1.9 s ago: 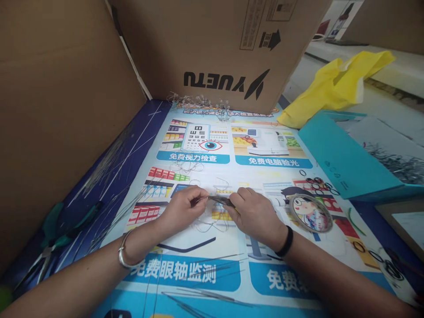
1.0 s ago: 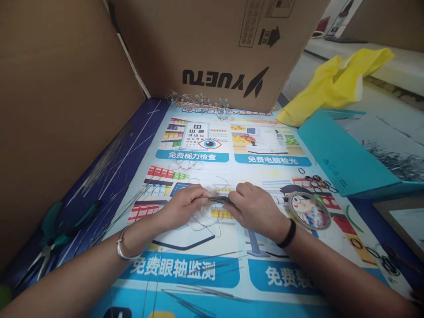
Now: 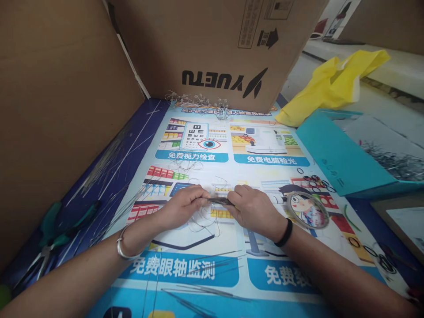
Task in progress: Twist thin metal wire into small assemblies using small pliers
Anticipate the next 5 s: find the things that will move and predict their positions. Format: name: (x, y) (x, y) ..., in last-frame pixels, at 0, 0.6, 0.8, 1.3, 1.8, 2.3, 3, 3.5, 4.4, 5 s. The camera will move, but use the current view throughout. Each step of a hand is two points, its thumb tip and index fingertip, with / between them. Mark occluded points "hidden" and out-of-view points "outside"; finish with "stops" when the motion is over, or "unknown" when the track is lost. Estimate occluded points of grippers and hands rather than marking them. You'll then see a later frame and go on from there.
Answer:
yellow-handled needle-nose pliers: (228, 202) (231, 197) (232, 195) (232, 195) (232, 196) (232, 196) (238, 190) (229, 197) (220, 206) (230, 196)
left hand: (207, 199)/(206, 207) (208, 196)/(213, 190) (206, 191)/(209, 190) (203, 186)/(207, 191) (202, 185)/(206, 189) (203, 184)/(206, 190) (204, 191)/(203, 190) (209, 198)/(209, 200) (205, 200)/(208, 204) (202, 189)/(204, 190)
right hand: (227, 204)/(232, 203) (227, 199)/(233, 198) (227, 198)/(234, 197) (228, 198)/(234, 197) (228, 198)/(234, 198) (228, 198)/(234, 198) (231, 193)/(235, 193) (223, 199)/(223, 198) (219, 207)/(213, 205) (228, 198)/(231, 203)

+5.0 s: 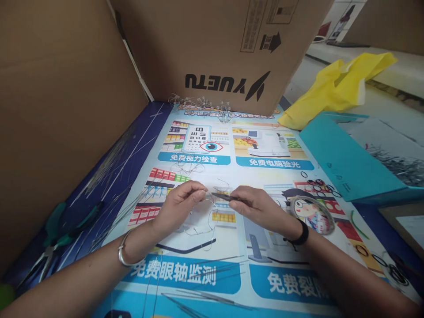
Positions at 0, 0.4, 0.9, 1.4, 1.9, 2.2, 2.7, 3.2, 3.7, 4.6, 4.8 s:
yellow-handled needle-nose pliers: (232, 200) (230, 202) (234, 198) (240, 193) (240, 195) (240, 197) (238, 196) (228, 199) (229, 199) (228, 200) (234, 195)
thin looped wire assembly: (209, 205) (209, 205) (212, 202) (212, 196) (212, 197) (212, 198) (211, 199) (211, 200) (212, 200) (212, 200) (208, 193)
right hand: (230, 201)/(233, 206) (227, 206)/(231, 210) (229, 201)/(234, 206) (235, 194)/(240, 201) (235, 199)/(239, 201) (233, 202)/(237, 203) (234, 200)/(237, 201) (225, 202)/(230, 203) (225, 202)/(230, 203) (225, 203)/(230, 204) (230, 197)/(233, 199)

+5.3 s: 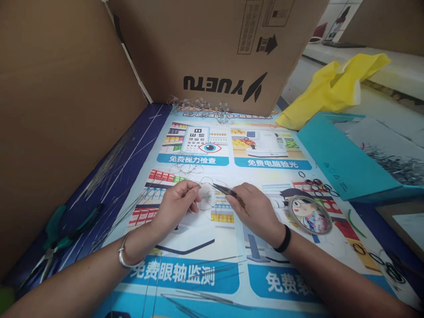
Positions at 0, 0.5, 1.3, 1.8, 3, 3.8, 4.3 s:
yellow-handled needle-nose pliers: (233, 194) (235, 194) (234, 194) (242, 187) (242, 190) (238, 196) (239, 192)
thin looped wire assembly: (207, 193) (207, 194) (216, 204) stops
left hand: (200, 188)/(199, 192) (200, 188)/(200, 194) (207, 194)/(209, 194) (216, 220)/(217, 192) (209, 198)/(211, 198) (208, 199)/(207, 204) (207, 205)/(208, 206)
right hand: (228, 196)/(233, 199) (229, 196)/(233, 198) (224, 198)/(224, 200) (234, 189)/(235, 193) (232, 193)/(233, 197) (227, 200)/(228, 202) (229, 197)/(229, 199)

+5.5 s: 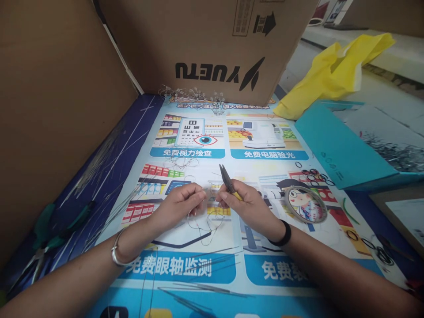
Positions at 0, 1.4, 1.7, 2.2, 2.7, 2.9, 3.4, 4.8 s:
yellow-handled needle-nose pliers: (231, 188) (233, 188) (235, 177) (240, 176) stops
thin looped wire assembly: (210, 203) (209, 198) (207, 194) (209, 195) (213, 197) (211, 197) (210, 199) (214, 201)
left hand: (205, 194)/(202, 203) (200, 191)/(197, 193) (197, 187)/(195, 190) (201, 191)/(198, 195) (205, 198)/(203, 202) (202, 195)/(200, 202) (202, 196)/(200, 204) (204, 197)/(202, 207)
right hand: (221, 194)/(220, 196) (222, 193)/(222, 194) (232, 180)/(228, 174) (221, 191)/(220, 183) (223, 189)/(219, 192) (224, 192)/(218, 191) (221, 196)/(213, 193) (220, 192)/(223, 204)

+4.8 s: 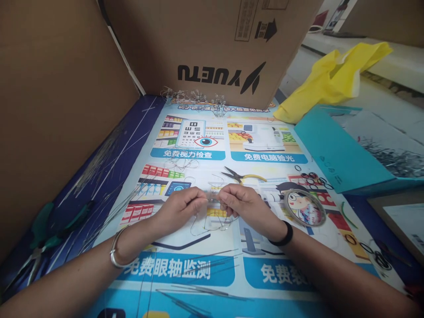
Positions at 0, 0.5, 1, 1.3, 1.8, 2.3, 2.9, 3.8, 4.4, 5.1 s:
thin looped wire assembly: (214, 202) (210, 201) (211, 199) (212, 199) (213, 199) (213, 203) (212, 210) (206, 197) (208, 199) (214, 198)
left hand: (204, 199)/(202, 208) (203, 192)/(201, 195) (198, 193)/(204, 192) (199, 193)/(207, 193) (200, 198)/(199, 200) (203, 198)/(199, 204) (204, 198)/(200, 204) (196, 186)/(192, 194) (201, 191)/(196, 199) (203, 207)/(210, 200)
right hand: (220, 194)/(223, 206) (220, 196)/(219, 203) (223, 192)/(220, 194) (224, 190)/(221, 194) (223, 191)/(222, 196) (225, 189)/(219, 190) (228, 194)/(215, 191) (224, 199)/(213, 190) (216, 199)/(214, 199) (220, 194)/(222, 202)

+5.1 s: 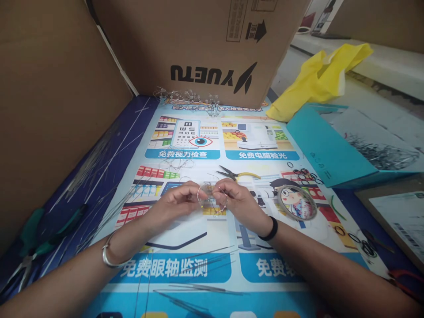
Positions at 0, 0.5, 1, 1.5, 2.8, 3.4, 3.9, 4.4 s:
left hand: (198, 206)/(205, 199) (197, 207)/(200, 211) (201, 212)/(196, 213) (196, 196)/(199, 201) (206, 203)/(199, 200) (199, 193)/(198, 196) (195, 190)/(194, 195) (197, 192)/(196, 194)
right hand: (215, 193)/(217, 200) (214, 195)/(213, 198) (212, 200)/(210, 201) (213, 199)/(213, 202) (212, 201)/(204, 202) (215, 199)/(209, 201) stops

